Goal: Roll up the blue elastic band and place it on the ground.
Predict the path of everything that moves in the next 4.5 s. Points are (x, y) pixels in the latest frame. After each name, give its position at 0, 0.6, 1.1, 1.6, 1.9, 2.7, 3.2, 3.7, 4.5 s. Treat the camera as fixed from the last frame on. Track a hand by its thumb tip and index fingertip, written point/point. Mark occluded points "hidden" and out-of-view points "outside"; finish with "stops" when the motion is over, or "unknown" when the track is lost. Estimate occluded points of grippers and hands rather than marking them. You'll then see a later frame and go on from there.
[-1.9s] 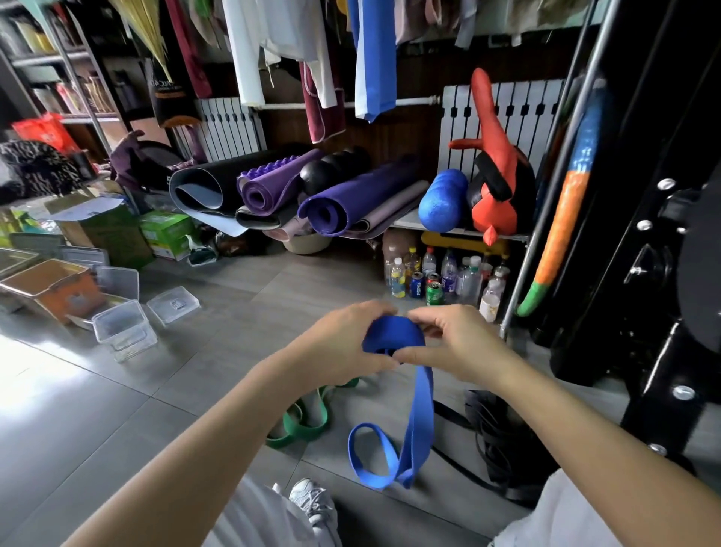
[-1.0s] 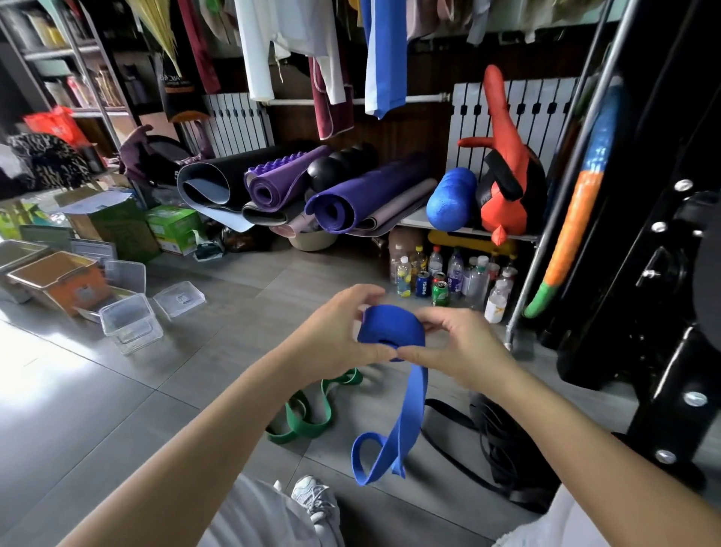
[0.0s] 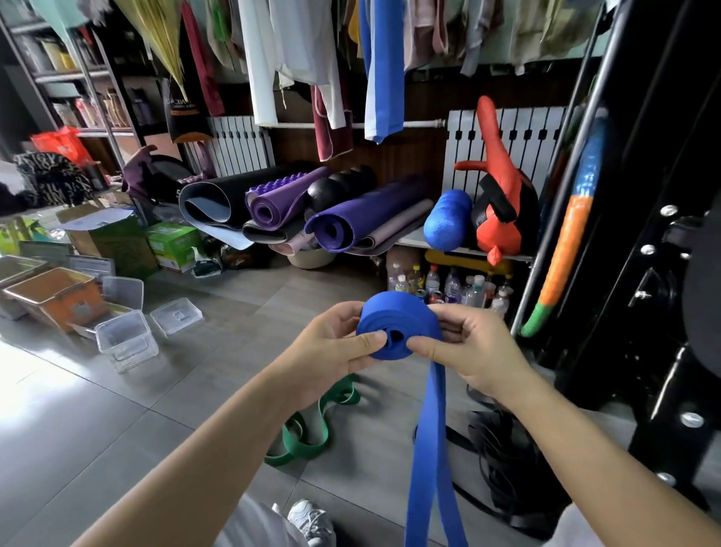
blue elastic band: (400, 327) (401, 326) (399, 317) (411, 350) (415, 351) (400, 370) (404, 344) (396, 388) (407, 389)
left hand: (388, 339)/(386, 316) (396, 338)/(398, 305) (386, 321)/(389, 298) (413, 364)/(415, 304) (407, 355)/(414, 327) (392, 381)/(392, 351) (389, 349)/(395, 324) (390, 409)/(386, 352) (412, 410)/(409, 336)
right hand: (404, 345)/(407, 321) (409, 357)/(408, 325) (417, 342)/(410, 314) (413, 365)/(411, 346) (412, 373)/(416, 337) (398, 385)/(394, 364) (417, 366)/(413, 330) (379, 400)/(385, 368) (417, 403)/(409, 369)

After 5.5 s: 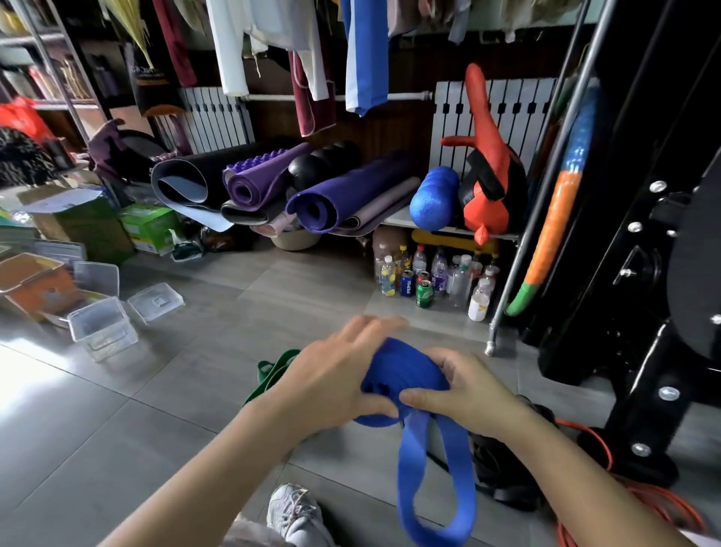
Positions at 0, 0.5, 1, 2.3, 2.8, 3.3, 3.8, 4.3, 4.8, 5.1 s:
blue elastic band: (401, 381) (360, 309) (358, 262) (376, 341) (388, 329) (381, 340) (393, 340) (391, 355) (389, 356) (390, 377)
left hand: (396, 406)/(408, 330) (359, 301)/(351, 255) (361, 252)/(352, 204) (384, 347)/(385, 294) (390, 327)/(377, 281) (375, 330)/(369, 309) (384, 344)/(374, 314) (390, 346)/(395, 308) (384, 349)/(373, 305) (390, 378)/(397, 330)
right hand: (396, 394)/(397, 371) (448, 428)/(457, 430) (424, 351)/(415, 361) (384, 342)/(379, 314) (404, 352)/(400, 319) (404, 353)/(396, 321) (409, 354)/(403, 323) (408, 372)/(400, 339) (403, 359)/(400, 330) (386, 376)/(398, 332)

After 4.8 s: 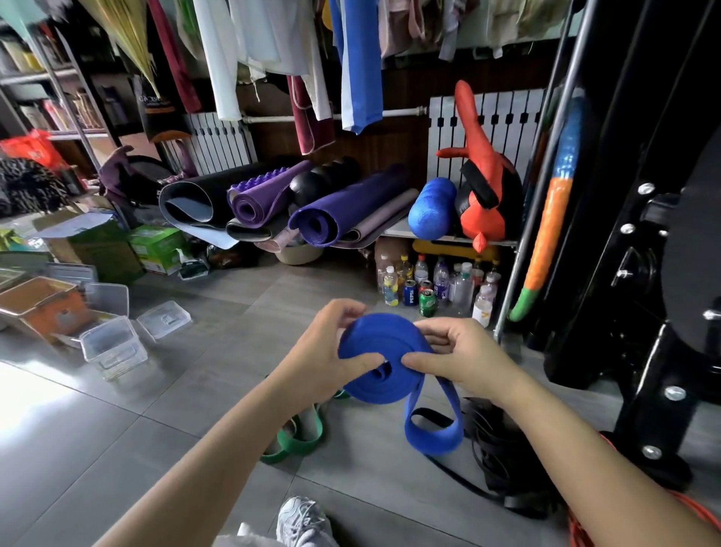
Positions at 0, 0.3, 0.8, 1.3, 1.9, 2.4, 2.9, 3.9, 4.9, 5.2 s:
blue elastic band: (386, 359) (388, 379) (391, 334) (388, 335) (374, 330) (375, 324) (362, 313) (369, 438) stops
left hand: (381, 353)/(369, 311) (388, 380)/(395, 334) (385, 329)/(371, 300) (362, 304)/(370, 302) (365, 311)/(362, 303) (363, 305)/(367, 305) (356, 305)/(354, 309) (359, 449)/(360, 433) (349, 443)/(353, 433) (348, 441)/(348, 435)
right hand: (399, 361)/(396, 334) (384, 378)/(394, 336) (415, 339)/(432, 313) (430, 331)/(426, 312) (412, 319)/(413, 303) (396, 333)/(402, 306) (365, 313)/(387, 306) (374, 439)/(381, 425) (387, 448)/(389, 440) (392, 443)/(394, 438)

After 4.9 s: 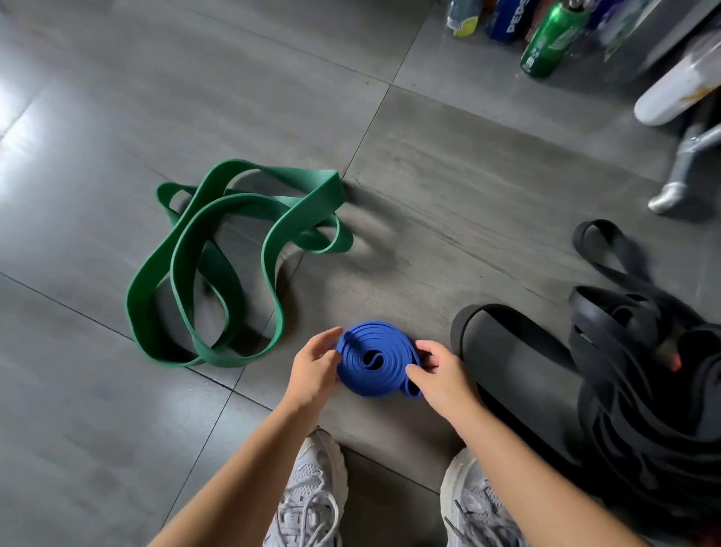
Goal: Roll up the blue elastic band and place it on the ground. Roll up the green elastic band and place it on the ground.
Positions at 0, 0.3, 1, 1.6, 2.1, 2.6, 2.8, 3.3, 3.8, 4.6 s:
green elastic band: (232, 262) (232, 262) (234, 262) (214, 281) hidden hidden hidden hidden hidden hidden
left hand: (334, 358)/(345, 333) (332, 355)/(334, 334) (285, 332)/(270, 307) (310, 347)/(341, 333) unknown
right hand: (406, 367)/(412, 344) (418, 361)/(421, 343) (410, 355)/(416, 332) (396, 407)/(413, 295) unknown

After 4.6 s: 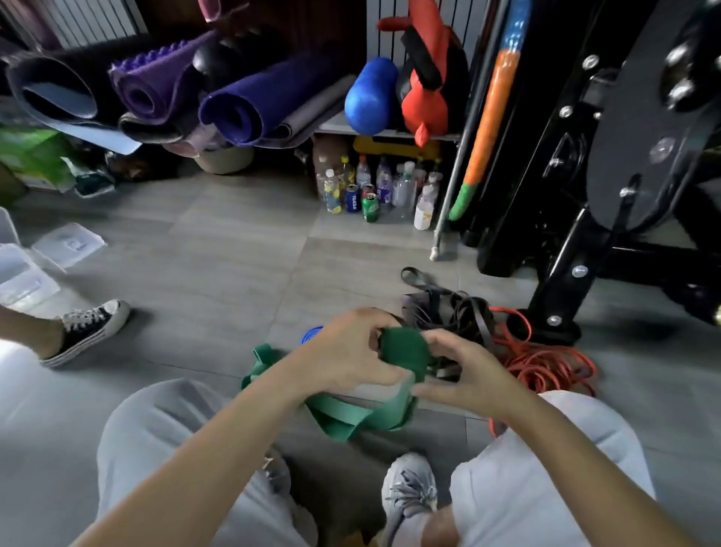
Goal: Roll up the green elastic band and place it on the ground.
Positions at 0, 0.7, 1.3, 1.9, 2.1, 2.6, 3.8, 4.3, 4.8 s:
green elastic band: (400, 361) (391, 385) (390, 383) (391, 370) (393, 384) (415, 330) (393, 171) (433, 139) (486, 233)
left hand: (409, 374)/(407, 349) (393, 411)/(394, 337) (391, 401)/(397, 361) (396, 396)/(391, 348) (400, 415)/(393, 357) (417, 352)/(418, 298) (401, 186)/(398, 139) (430, 161)/(427, 123) (500, 250)/(487, 212)
right hand: (408, 393)/(405, 348) (384, 409)/(374, 367) (385, 427)/(386, 361) (386, 403)/(386, 365) (390, 412)/(398, 392) (415, 370)/(415, 308) (397, 237)/(400, 197) (467, 151)/(465, 119) (482, 266)/(490, 225)

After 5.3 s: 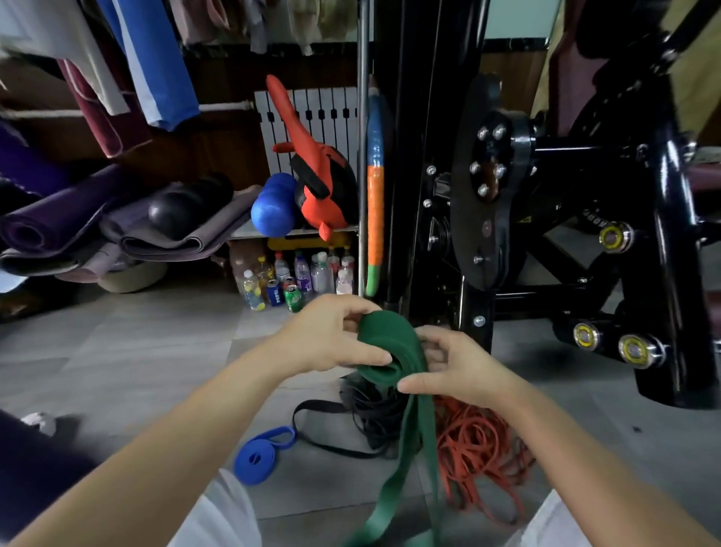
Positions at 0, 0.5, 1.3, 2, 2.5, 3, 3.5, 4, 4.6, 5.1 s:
green elastic band: (391, 347) (399, 341) (381, 337) (377, 314) (380, 307) (373, 334) (377, 352) (367, 309) (354, 358) (345, 343)
left hand: (390, 356)/(391, 324) (396, 362)/(389, 322) (380, 355)/(383, 320) (378, 324)/(378, 287) (369, 309)/(373, 280) (377, 340)/(379, 308) (380, 380)/(373, 336) (380, 321)/(371, 283) (357, 380)/(367, 318) (355, 353)/(354, 311)
right hand: (396, 388)/(391, 345) (401, 369)/(398, 330) (394, 365)/(389, 334) (393, 356)/(386, 314) (406, 334)/(400, 294) (389, 363)/(382, 320) (377, 377)/(375, 337) (390, 349)/(382, 302) (358, 374)/(351, 334) (374, 373)/(363, 325)

